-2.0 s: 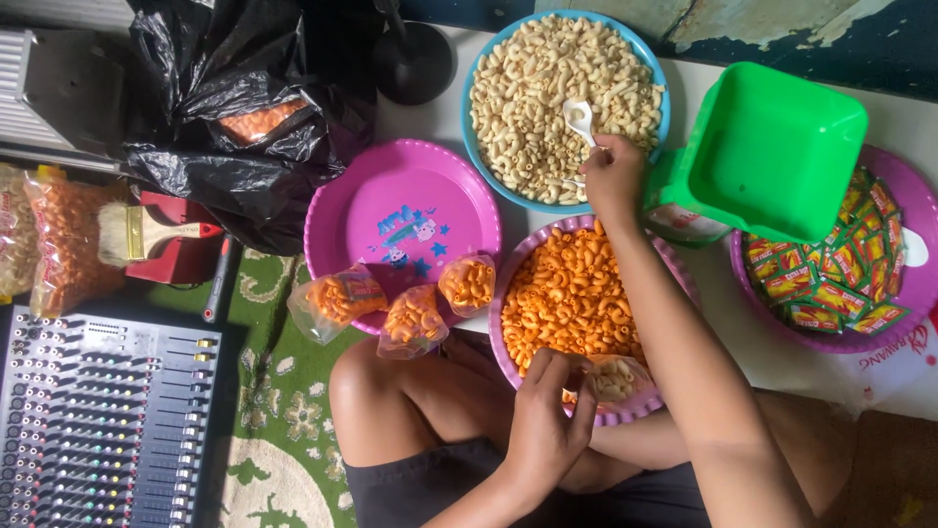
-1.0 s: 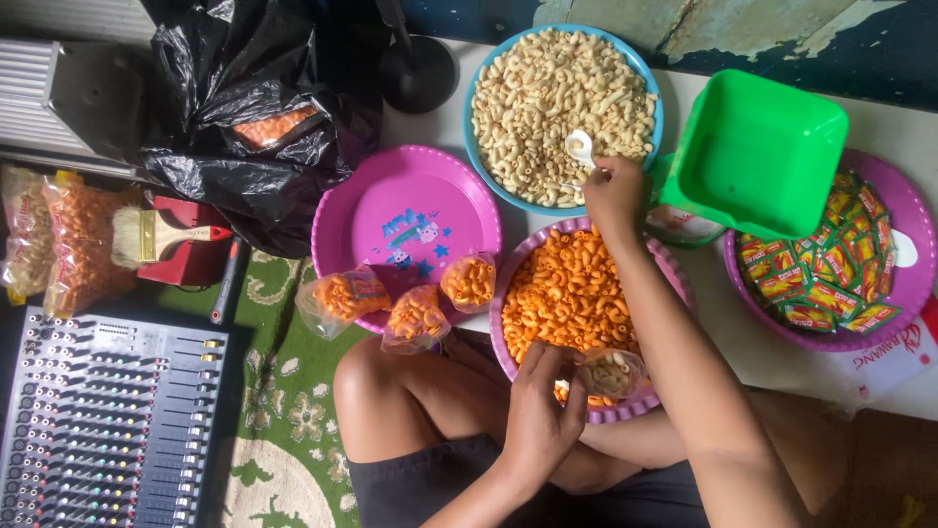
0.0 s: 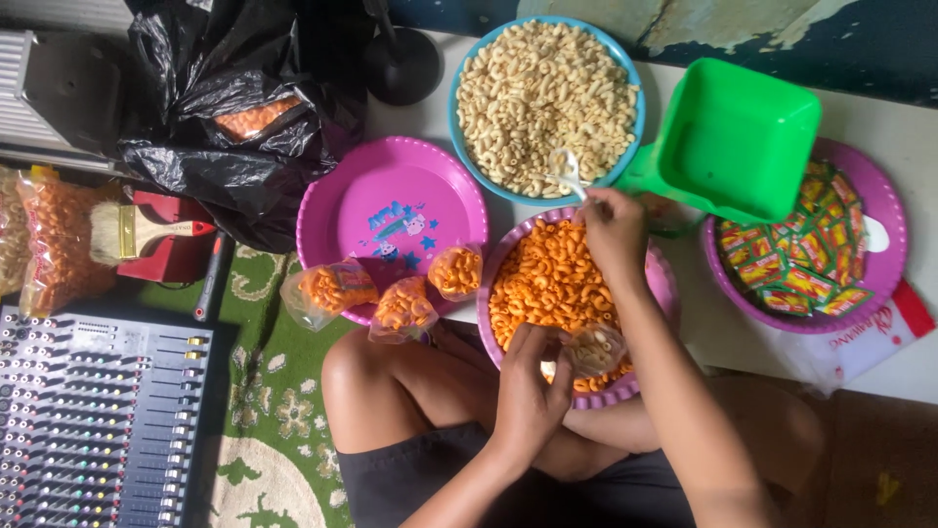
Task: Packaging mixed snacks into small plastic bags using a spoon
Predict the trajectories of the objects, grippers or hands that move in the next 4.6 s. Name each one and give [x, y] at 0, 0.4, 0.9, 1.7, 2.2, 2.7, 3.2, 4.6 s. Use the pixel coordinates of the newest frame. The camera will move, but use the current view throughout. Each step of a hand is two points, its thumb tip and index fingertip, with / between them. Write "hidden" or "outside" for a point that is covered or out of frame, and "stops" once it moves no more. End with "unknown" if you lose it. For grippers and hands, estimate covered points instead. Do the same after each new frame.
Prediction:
white plastic spoon: [575, 182] [630, 293] [629, 386] [645, 414] [643, 406] [591, 213] [550, 165] [656, 371]
small clear plastic bag of pale snacks: [591, 351] [592, 364] [587, 381] [594, 387] [586, 378] [593, 368] [583, 354] [590, 380]
left hand: [562, 352]/[567, 344] [567, 360]/[569, 349] [559, 365]/[561, 353] [567, 371]/[571, 361] [560, 366]/[563, 355] [561, 360]/[569, 361] [556, 352]/[564, 352] [564, 376]/[562, 362]
right hand: [588, 204]/[580, 195] [653, 320]/[646, 304] [663, 416]/[645, 398] [651, 418]/[633, 414] [649, 408]/[633, 403] [608, 215]/[602, 211] [560, 160]/[556, 159] [691, 379]/[677, 363]

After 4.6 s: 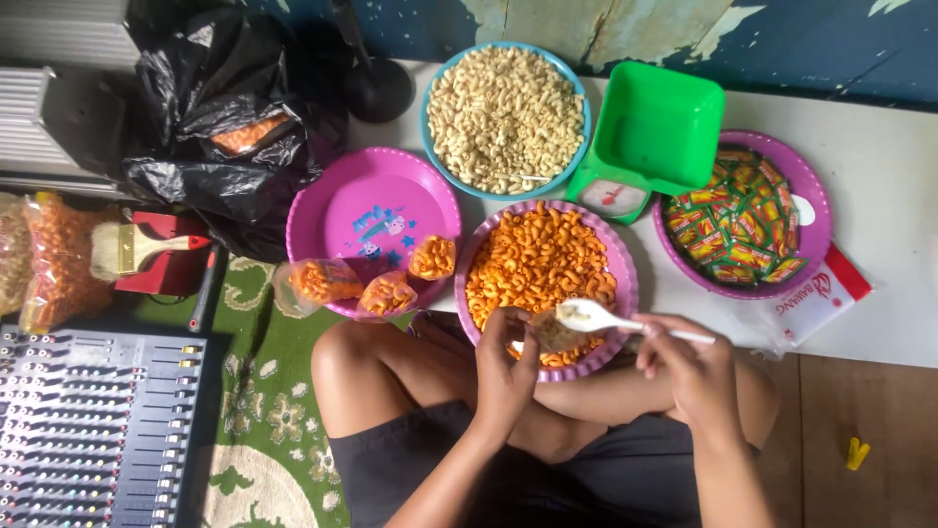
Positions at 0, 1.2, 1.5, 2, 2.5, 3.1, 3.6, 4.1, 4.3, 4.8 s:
white plastic spoon: [616, 323] [586, 346] [624, 314] [538, 170] [523, 156] [521, 149] [527, 156] [600, 292] [605, 330] [603, 341]
small clear plastic bag of pale snacks: [555, 331] [555, 331] [553, 329] [550, 312] [540, 294] [537, 291] [543, 297] [556, 320] stops
left hand: [533, 330]/[530, 317] [526, 333]/[530, 329] [525, 326]/[528, 324] [521, 313]/[527, 314] [514, 304]/[519, 298] [513, 304]/[517, 300] [517, 309]/[522, 303] [530, 325]/[533, 321] stops
right hand: [645, 324]/[634, 315] [602, 356]/[590, 344] [660, 317]/[640, 312] [551, 171]/[544, 167] [533, 153]/[528, 148] [527, 149]/[524, 141] [539, 159]/[536, 151] [629, 301]/[614, 289] [629, 350]/[615, 332] [617, 353]/[603, 342]

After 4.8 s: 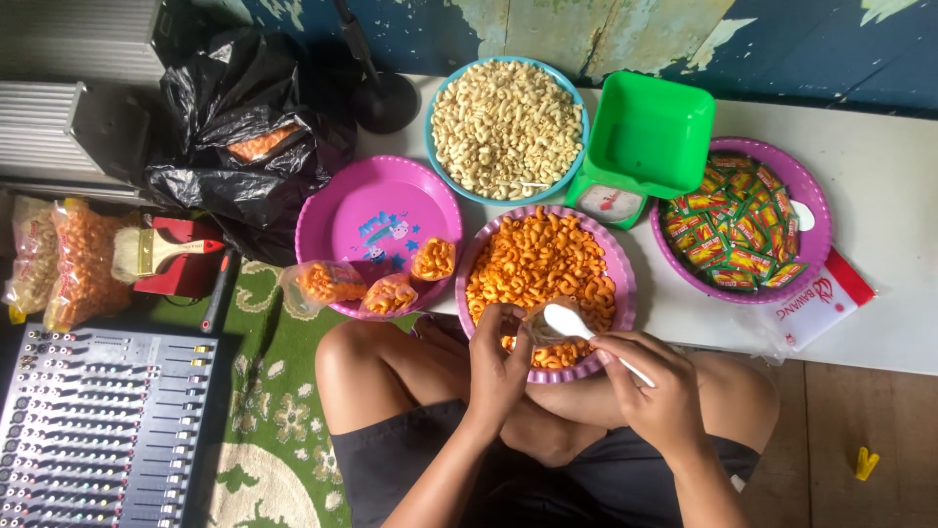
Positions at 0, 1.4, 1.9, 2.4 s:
white plastic spoon: [592, 337] [532, 158] [533, 155] [556, 229]
small clear plastic bag of pale snacks: [548, 324] [525, 286] [524, 287] [529, 297]
left hand: [522, 327]/[525, 321] [497, 287]/[500, 285] [496, 287]/[499, 286] [501, 296]/[504, 294]
right hand: [605, 349]/[592, 339] [539, 160]/[535, 152] [539, 156]/[538, 150] [571, 232]/[570, 225]

